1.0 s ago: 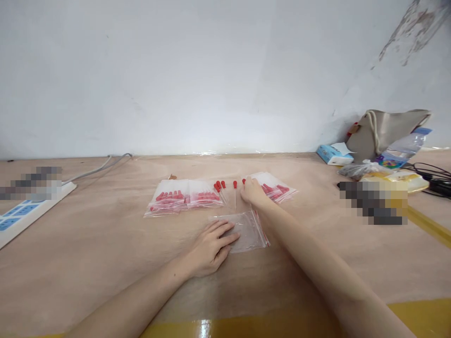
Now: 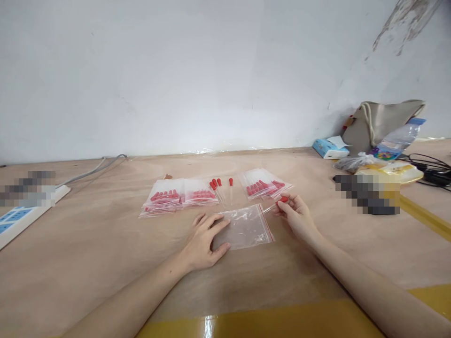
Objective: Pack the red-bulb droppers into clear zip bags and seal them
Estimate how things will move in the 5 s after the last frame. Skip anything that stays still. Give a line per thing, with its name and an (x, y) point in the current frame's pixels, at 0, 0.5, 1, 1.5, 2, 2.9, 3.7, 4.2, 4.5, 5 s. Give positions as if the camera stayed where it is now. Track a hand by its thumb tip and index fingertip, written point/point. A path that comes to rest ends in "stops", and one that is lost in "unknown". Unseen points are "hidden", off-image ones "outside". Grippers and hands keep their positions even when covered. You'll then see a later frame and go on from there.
red-bulb dropper: (273, 206) (254, 224) (251, 221) (250, 221) (247, 229) (244, 221) (241, 224) stops
red-bulb dropper: (231, 191) (231, 191) (231, 191) (231, 191) (231, 191) (231, 191) (231, 191) (260, 194) (282, 196) (277, 205)
right hand: (278, 200)/(282, 196) (265, 223)/(268, 220) (262, 223)/(266, 219) (261, 221)/(261, 216) (262, 226)/(264, 222) (260, 223)/(258, 224) (252, 190)/(250, 191) unknown

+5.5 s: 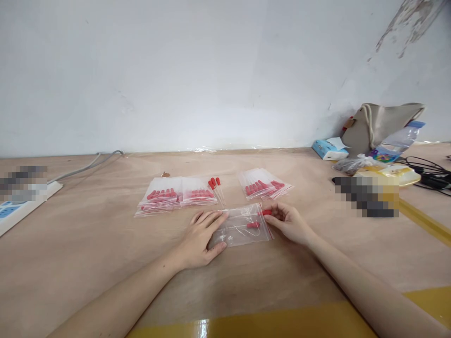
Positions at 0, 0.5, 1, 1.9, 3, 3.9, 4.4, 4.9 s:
red-bulb dropper: (255, 215) (242, 219) stops
red-bulb dropper: (221, 189) (221, 189) (221, 189) (284, 193) (253, 216) (237, 216) stops
red-bulb dropper: (216, 189) (216, 189) (216, 189) (216, 189) (216, 189) (216, 189) (223, 185) (285, 203)
left hand: (224, 243)/(230, 215) (224, 243)/(230, 215) (224, 243)/(231, 228) (224, 243)/(233, 225) (224, 243)/(232, 220) (225, 244)/(232, 228) stops
right hand: (265, 216)/(265, 212) (260, 216)/(251, 215) (237, 191)/(235, 189) (285, 182)/(283, 174) (264, 217)/(259, 213) (229, 187)/(228, 185) (218, 182)/(221, 178) (285, 199)/(297, 184)

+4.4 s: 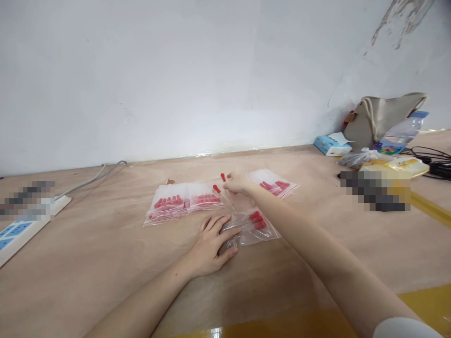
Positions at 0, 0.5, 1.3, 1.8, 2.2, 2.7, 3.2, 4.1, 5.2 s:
red-bulb dropper: (228, 188) (292, 203) (277, 209) (263, 217) (263, 220) (260, 222) (251, 226) hidden hidden
red-bulb dropper: (221, 195) (221, 195) (221, 195) (221, 195) (221, 195) (221, 195) (221, 195) (222, 195) (284, 210)
left hand: (234, 248)/(241, 230) (234, 247)/(241, 231) (234, 247)/(240, 227) (235, 248)/(240, 227) (235, 247)/(239, 227) (234, 248)/(239, 227) (232, 239)/(237, 223) stops
right hand: (223, 185)/(225, 181) (291, 198)/(303, 183) (283, 207)/(284, 201) (275, 218)/(269, 212) (273, 218)/(272, 216) (271, 219)/(271, 216) (269, 222)/(268, 224) (217, 196)/(219, 191) (285, 206)/(289, 198)

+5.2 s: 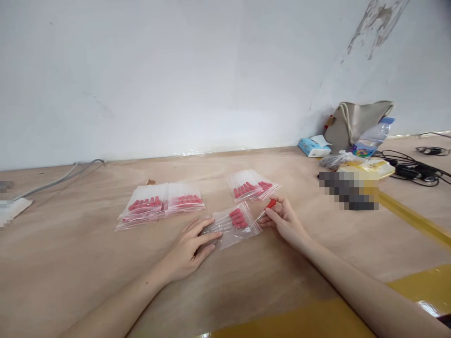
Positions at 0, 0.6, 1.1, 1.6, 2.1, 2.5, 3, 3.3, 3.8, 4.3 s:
clear zip bag: (232, 225) (232, 226) (230, 227) (228, 225) (229, 225) (230, 231) (231, 238) (238, 235) (241, 207) (231, 197)
red-bulb dropper: (263, 212) (248, 223) (238, 229) (232, 229) (231, 239) (231, 239) hidden hidden hidden hidden
zip bag filled with droppers: (242, 185) (242, 185) (242, 185) (242, 185) (242, 185) (242, 185) (242, 185) (241, 186) (260, 184) (260, 184)
stack of filled zip bags: (262, 186) (262, 186) (262, 186) (262, 186) (262, 186) (262, 186) (262, 186) (260, 184) (278, 185) (280, 187)
left hand: (212, 245)/(222, 235) (213, 245)/(223, 231) (213, 246)/(223, 231) (213, 246)/(223, 234) (214, 245)/(222, 229) (214, 246)/(222, 228) (214, 240)/(221, 231) (229, 248)/(241, 234) (235, 224)/(237, 209) (226, 211)/(230, 211)
right hand: (266, 208)/(271, 199) (257, 224)/(255, 218) (255, 221)/(256, 224) (253, 220)/(250, 218) (255, 220)/(256, 223) (254, 232)/(252, 217) (263, 210)/(260, 208) (242, 201)/(238, 188) (260, 210)/(253, 196) (243, 209)/(237, 203)

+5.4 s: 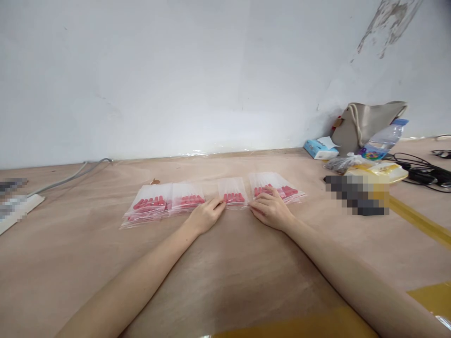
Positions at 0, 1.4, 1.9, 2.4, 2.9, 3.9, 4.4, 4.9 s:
clear zip bag: (232, 192) (229, 194) (229, 195) (232, 193) (229, 194) (215, 179) stops
zip bag filled with droppers: (263, 185) (262, 185) (262, 185) (262, 186) (262, 186) (241, 193) stops
left hand: (223, 207)/(226, 206) (235, 206)/(237, 207) (232, 207)/(232, 208) (223, 205)/(224, 205) (229, 209)/(227, 204) (238, 211)/(239, 201) (233, 203)/(236, 204) (232, 202)/(233, 204)
right hand: (253, 206)/(249, 207) (244, 205)/(246, 209) (246, 203)/(244, 206) (251, 201)/(246, 203) (247, 206)/(246, 203) (250, 208)/(244, 198) (262, 202)/(258, 203) (264, 199)/(265, 205)

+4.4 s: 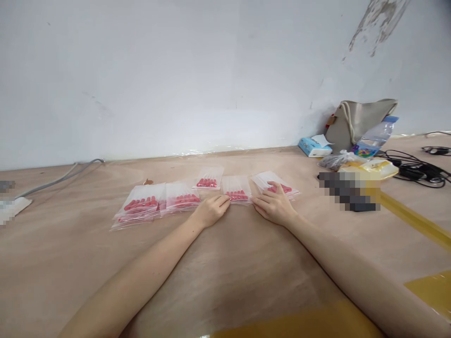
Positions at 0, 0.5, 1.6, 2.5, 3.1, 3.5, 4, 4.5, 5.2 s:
zip bag filled with droppers: (236, 190) (238, 190) (236, 191) (227, 177) (227, 171) stops
left hand: (228, 203)/(230, 203) (226, 201)/(227, 204) (225, 202)/(224, 206) (222, 199)/(221, 189) (231, 195)/(231, 185) (232, 199)/(233, 194) (228, 217)/(232, 208) stops
right hand: (256, 201)/(253, 202) (258, 197)/(259, 204) (264, 197)/(262, 200) (231, 187)/(227, 177) (282, 198)/(277, 184) (279, 197)/(271, 188) (287, 197)/(289, 198) (282, 190)/(281, 184) (277, 185)/(282, 182)

